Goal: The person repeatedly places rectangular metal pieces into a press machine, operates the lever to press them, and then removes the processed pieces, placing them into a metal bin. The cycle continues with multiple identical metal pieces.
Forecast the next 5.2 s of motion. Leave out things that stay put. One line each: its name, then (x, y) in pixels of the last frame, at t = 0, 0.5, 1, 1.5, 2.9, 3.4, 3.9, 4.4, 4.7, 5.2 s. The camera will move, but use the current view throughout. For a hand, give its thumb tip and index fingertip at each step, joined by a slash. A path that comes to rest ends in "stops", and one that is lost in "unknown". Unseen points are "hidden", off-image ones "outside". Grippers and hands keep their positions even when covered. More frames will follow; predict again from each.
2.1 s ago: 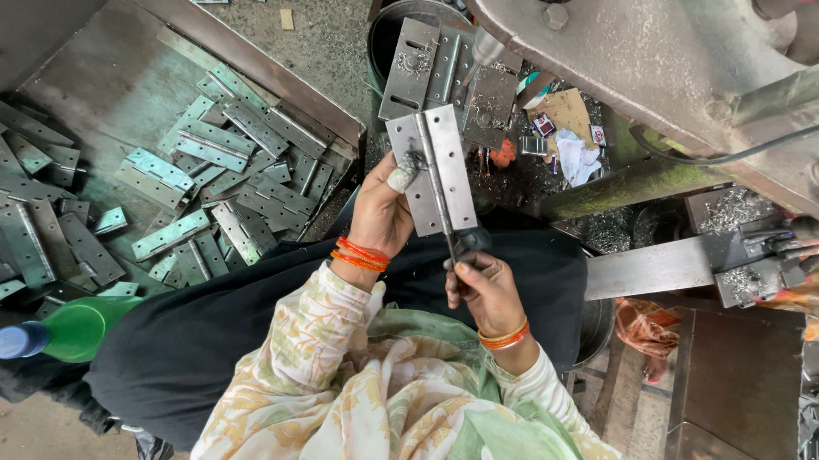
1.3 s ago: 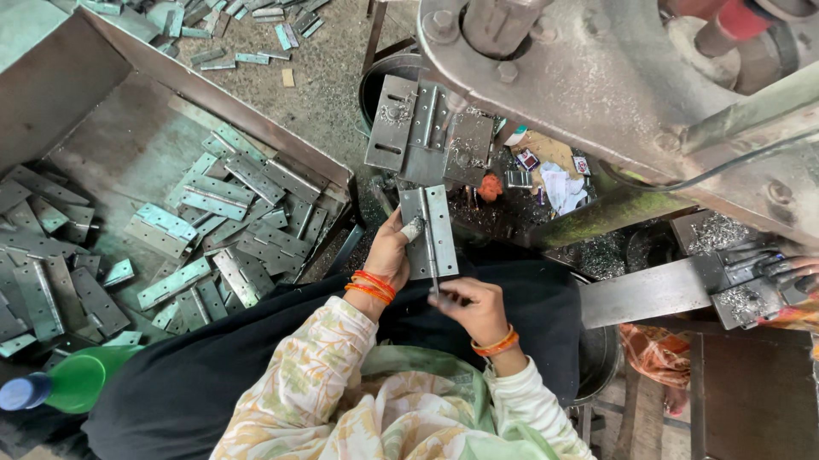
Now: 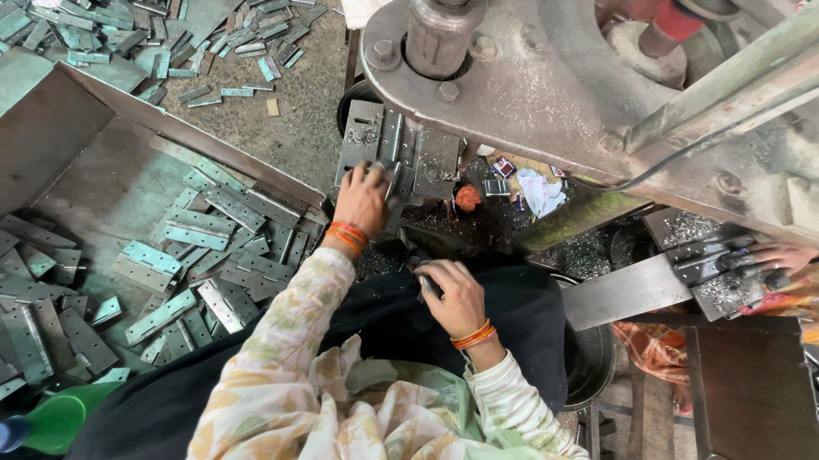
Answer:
steel butt hinge: (389, 183) (381, 188) (393, 165) (400, 161) (406, 159) (406, 156) (409, 143) (415, 126) (416, 129) (418, 120)
press lever with black grip: (421, 266) (396, 261) (405, 256) (412, 261) (419, 263) (421, 268) (418, 270) (419, 270) (423, 261) (421, 270)
left hand: (398, 199)/(388, 176) (370, 207)/(372, 198) (382, 176)/(384, 173) (390, 202)/(393, 187) (403, 199)/(398, 185) (396, 192)/(395, 178) (396, 175)/(398, 159) (406, 162)/(408, 156) (406, 173)/(405, 157) (408, 154)/(407, 140)
right hand: (422, 281)/(419, 271) (395, 280)/(401, 245) (399, 282)/(410, 247) (410, 290)/(413, 256) (415, 282)/(418, 261) (414, 294)/(419, 267) (413, 296)/(413, 275) (413, 292)/(413, 271) (417, 286)/(423, 261) (416, 296)/(415, 276)

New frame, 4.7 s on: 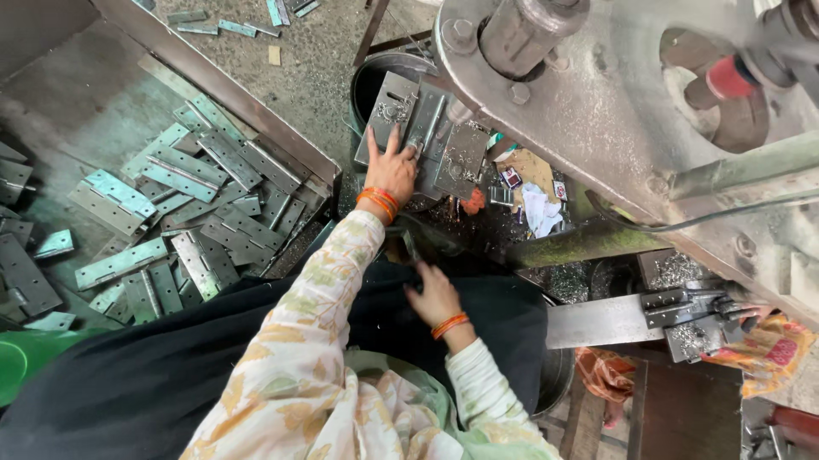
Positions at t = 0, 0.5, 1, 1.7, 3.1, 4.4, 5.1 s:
steel butt hinge: (434, 121) (438, 112) (427, 158) (435, 198) (426, 155) (430, 142) (440, 125)
left hand: (414, 166)/(416, 148) (420, 146)/(421, 130) (408, 199)/(410, 180) (403, 198)/(399, 185) (411, 194)/(412, 179) (417, 176)/(417, 167) (428, 156)/(427, 152)
right hand: (406, 286)/(416, 260) (402, 295)/(404, 274) (411, 278)/(419, 254) (457, 215)/(472, 194) (414, 281)/(422, 255) (418, 280)/(426, 255) (421, 281)/(429, 253)

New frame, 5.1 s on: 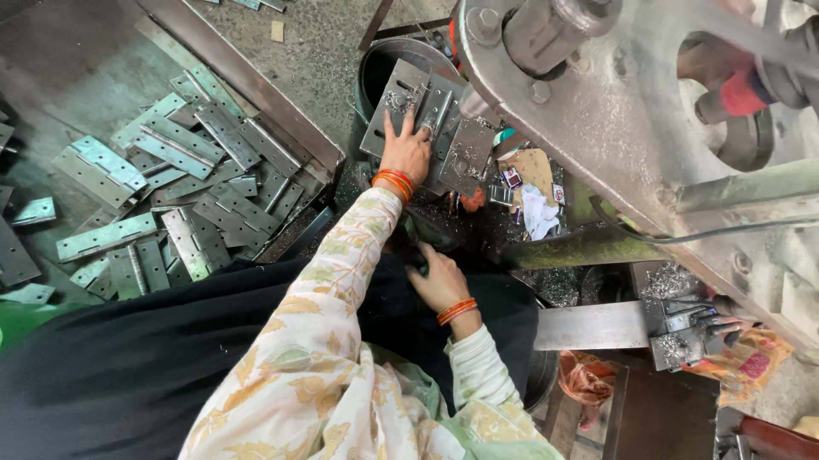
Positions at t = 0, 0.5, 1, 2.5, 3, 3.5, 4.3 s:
steel butt hinge: (440, 116) (441, 117) (445, 102) (449, 93) stops
steel butt hinge: hidden hidden hidden (242, 176) (422, 154) (429, 139) (435, 135)
left hand: (426, 146)/(425, 143) (420, 161)/(422, 148) (426, 137)/(427, 122) (254, 176)/(262, 167) (412, 197)/(425, 176) (413, 172)/(428, 161) (417, 174)/(435, 154)
right hand: (410, 271)/(420, 244) (402, 284)/(414, 256) (397, 290)/(402, 264) (406, 272)/(413, 245) (406, 276)/(415, 248) (404, 283)/(412, 254) (397, 291)/(402, 264)

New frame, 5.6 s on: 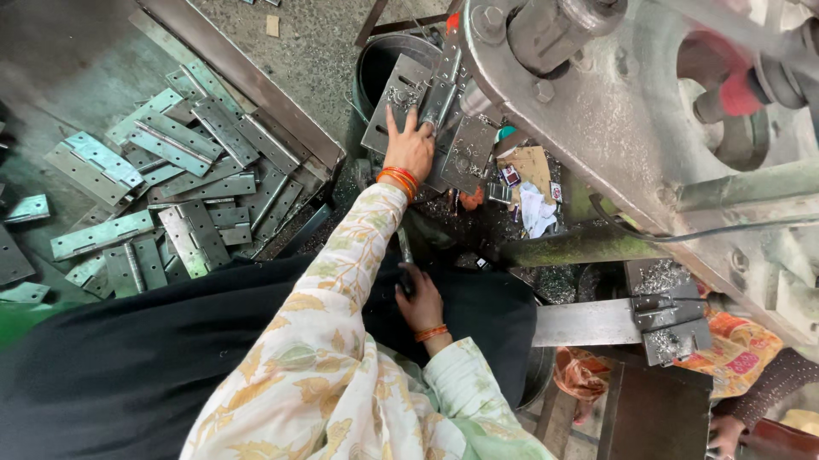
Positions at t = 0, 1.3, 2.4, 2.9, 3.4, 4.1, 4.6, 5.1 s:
steel butt hinge: (443, 109) (435, 128) (447, 170) (430, 145) (433, 132) (445, 110) (448, 105) (445, 103)
left hand: (433, 140)/(430, 137) (419, 168)/(414, 160) (399, 160)/(395, 127) (409, 179)/(409, 167) (416, 165)/(413, 155) (432, 141)/(430, 132) (428, 142)/(425, 134) (421, 150)/(422, 130)
right hand: (398, 285)/(403, 260) (408, 269)/(414, 243) (462, 197)/(471, 191) (409, 270)/(418, 241) (410, 267)/(418, 243) (401, 287)/(409, 258) (411, 273)/(419, 246) (405, 281)/(416, 251)

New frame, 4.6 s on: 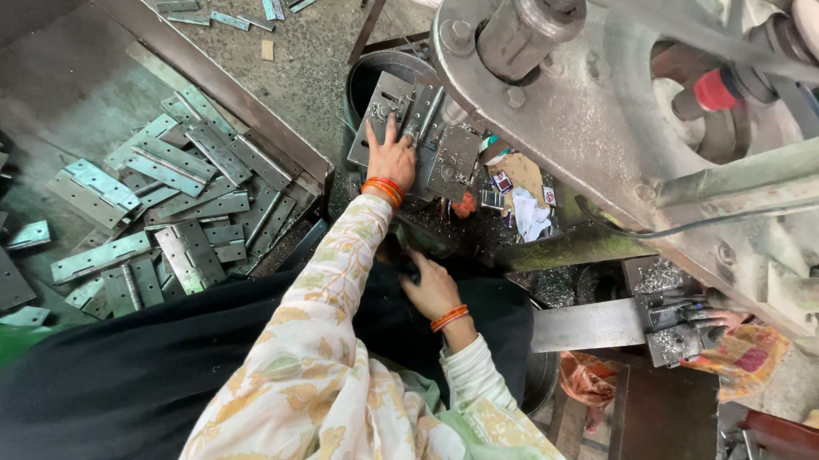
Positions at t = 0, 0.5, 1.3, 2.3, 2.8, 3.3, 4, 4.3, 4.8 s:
steel butt hinge: hidden hidden (170, 163) (258, 123) (410, 167) (417, 150) (423, 136) (422, 136) (430, 122)
press lever with black grip: (409, 259) (407, 267) (408, 243) (411, 257) (409, 263) (409, 264) (409, 265) (404, 272) (402, 271)
left hand: (414, 152)/(411, 144) (406, 159)/(407, 140) (209, 170)/(166, 167) (252, 156)/(199, 128) (399, 211)/(399, 182) (399, 194)/(398, 176) (412, 166)/(408, 158) (410, 168)/(409, 155) (421, 156)/(421, 147)
right hand: (402, 281)/(409, 254) (397, 289)/(407, 259) (407, 268)/(413, 243) (398, 277)/(404, 251) (398, 281)/(406, 254) (397, 289)/(407, 262) (397, 292)/(406, 264) (394, 301)/(401, 272) (392, 297)/(396, 273)

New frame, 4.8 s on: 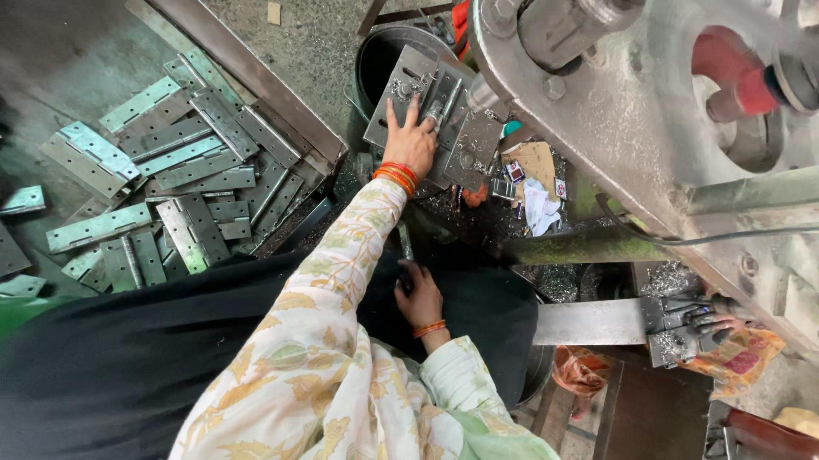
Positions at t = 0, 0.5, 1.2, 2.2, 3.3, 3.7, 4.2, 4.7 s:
steel butt hinge: (447, 103) (446, 111) (454, 95) (416, 166) (427, 143) (431, 139) (436, 114) (425, 124)
press lever with black grip: (408, 257) (418, 248) (409, 257) (422, 243) (427, 251) (410, 260) (412, 256) (406, 248)
left hand: (436, 139)/(436, 129) (431, 158)/(423, 127) (439, 126)/(437, 111) (412, 184)/(414, 170) (410, 183)/(409, 170) (412, 176)/(411, 167) (419, 152)/(415, 146) (408, 156)/(406, 144)
right hand: (396, 282)/(401, 258) (410, 262)/(417, 238) (396, 285)/(400, 261) (410, 253)/(423, 229) (426, 221)/(430, 199) (396, 287)/(403, 261) (401, 280)/(412, 253) (392, 278)/(404, 252)

